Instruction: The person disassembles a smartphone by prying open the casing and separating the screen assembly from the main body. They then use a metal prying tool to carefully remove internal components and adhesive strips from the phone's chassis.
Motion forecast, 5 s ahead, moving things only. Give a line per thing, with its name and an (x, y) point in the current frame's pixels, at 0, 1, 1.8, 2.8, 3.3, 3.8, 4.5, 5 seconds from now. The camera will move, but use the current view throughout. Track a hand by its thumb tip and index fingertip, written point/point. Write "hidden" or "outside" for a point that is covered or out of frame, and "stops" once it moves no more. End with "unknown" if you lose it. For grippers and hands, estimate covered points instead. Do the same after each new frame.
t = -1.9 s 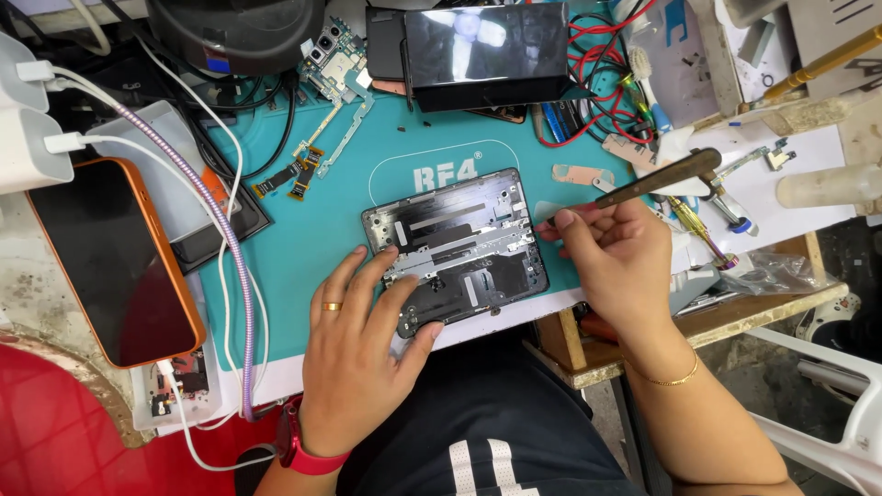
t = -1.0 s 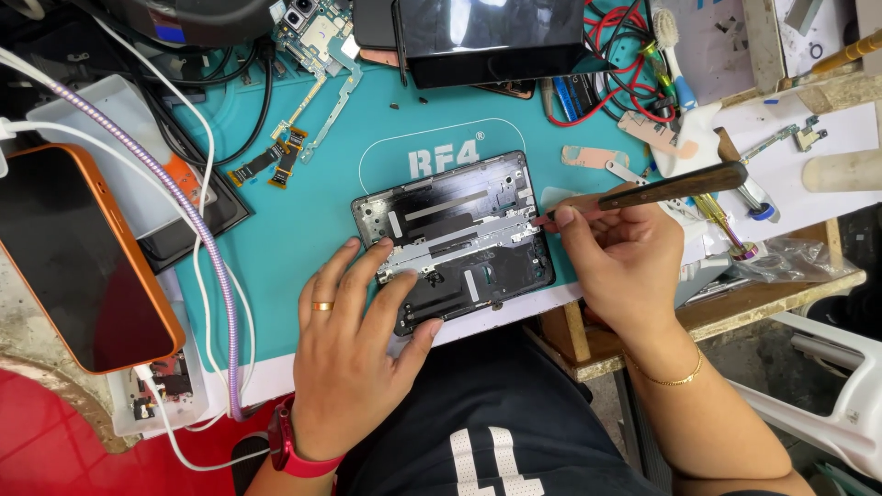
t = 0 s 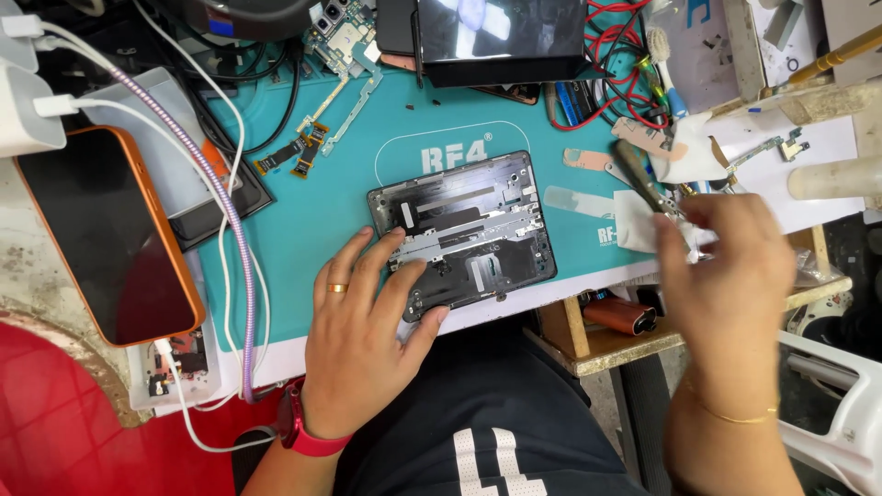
gray adhesive strip: (466, 234) (464, 235) (466, 235) (463, 235) (458, 236) (464, 272) stops
left hand: (445, 305)/(422, 266) (438, 303)/(427, 258) (439, 304)/(427, 260) (438, 305)/(425, 261) (437, 301)/(422, 260) (435, 303)/(421, 257) (397, 303)/(391, 264) (402, 305)/(387, 262)
right hand: (651, 222)/(671, 216) (534, 218)/(536, 225) (537, 225)/(525, 193) (522, 226)/(520, 201) (506, 243)/(505, 214) (489, 293)/(491, 262) (499, 282)/(511, 266) (505, 278)/(518, 259)

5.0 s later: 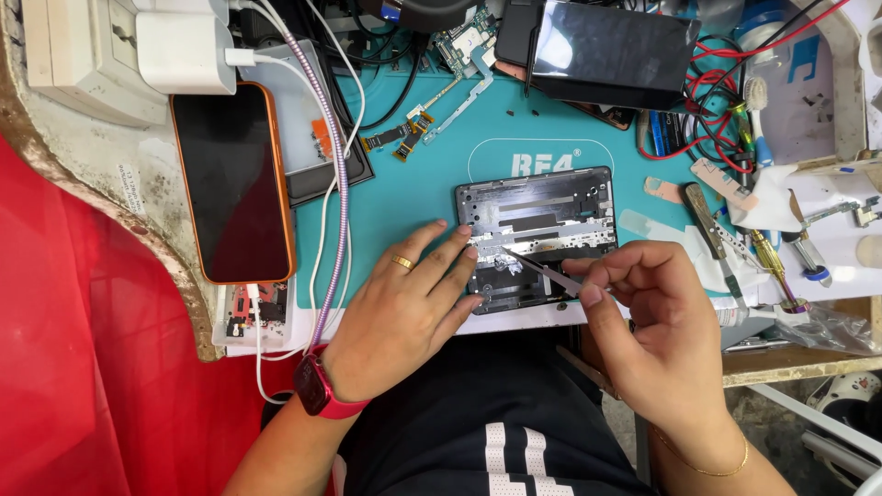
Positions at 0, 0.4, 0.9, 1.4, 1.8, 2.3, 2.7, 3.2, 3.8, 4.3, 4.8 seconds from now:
metal prying tool with dark handle: (711, 240) (711, 240) (711, 240) (711, 240) (711, 240) (711, 240) (711, 240) (711, 240) (711, 240) (713, 243) (738, 247)
gray adhesive strip: (544, 271) (536, 277) (514, 307) (487, 311) (496, 307) (532, 304) (538, 299) (526, 297) (523, 291) (538, 293) (538, 293)
white tissue: (711, 260) (711, 260) (711, 260) (711, 260) (711, 260) (711, 260) (711, 260) (711, 260) (711, 260) (711, 260) (724, 273)
left hand: (479, 297)/(473, 255) (476, 294)/(473, 255) (475, 294)/(472, 255) (474, 293)/(471, 256) (475, 298)/(470, 260) (493, 257)/(502, 267) (498, 265)/(493, 276) (506, 281)/(473, 290) (498, 277)/(473, 285) (490, 255)/(484, 222) (476, 240)/(476, 224)
right hand: (591, 287)/(608, 272) (579, 300)/(595, 293) (540, 340)/(553, 334) (520, 363)/(533, 361) (544, 347)/(562, 344) (575, 317)/(594, 318) (582, 310)/(601, 310) (558, 297)/(574, 298) (551, 296)/(571, 280) (730, 285)/(740, 271) (760, 284)/(783, 266)

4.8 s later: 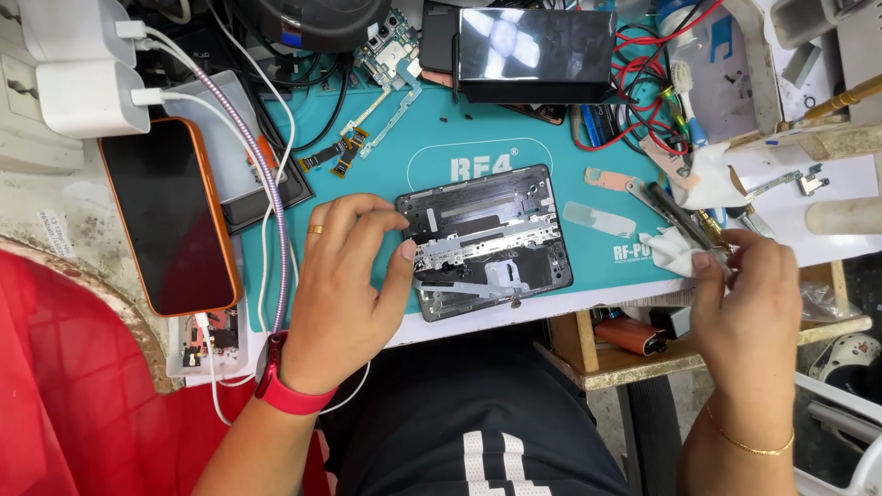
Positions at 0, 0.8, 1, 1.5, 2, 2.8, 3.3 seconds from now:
metal prying tool with dark handle: (685, 225) (696, 198) (672, 183) (667, 190) (668, 187) (667, 192) (667, 195)
white tissue: (671, 252) (701, 257) (708, 258) stops
left hand: (404, 244)/(404, 229) (512, 326)/(517, 263) (504, 308)/(515, 260) (506, 299)/(515, 255) stops
right hand: (709, 259)/(729, 239) (623, 207)/(624, 210) (601, 198)/(608, 211) (592, 201)/(589, 214) stops

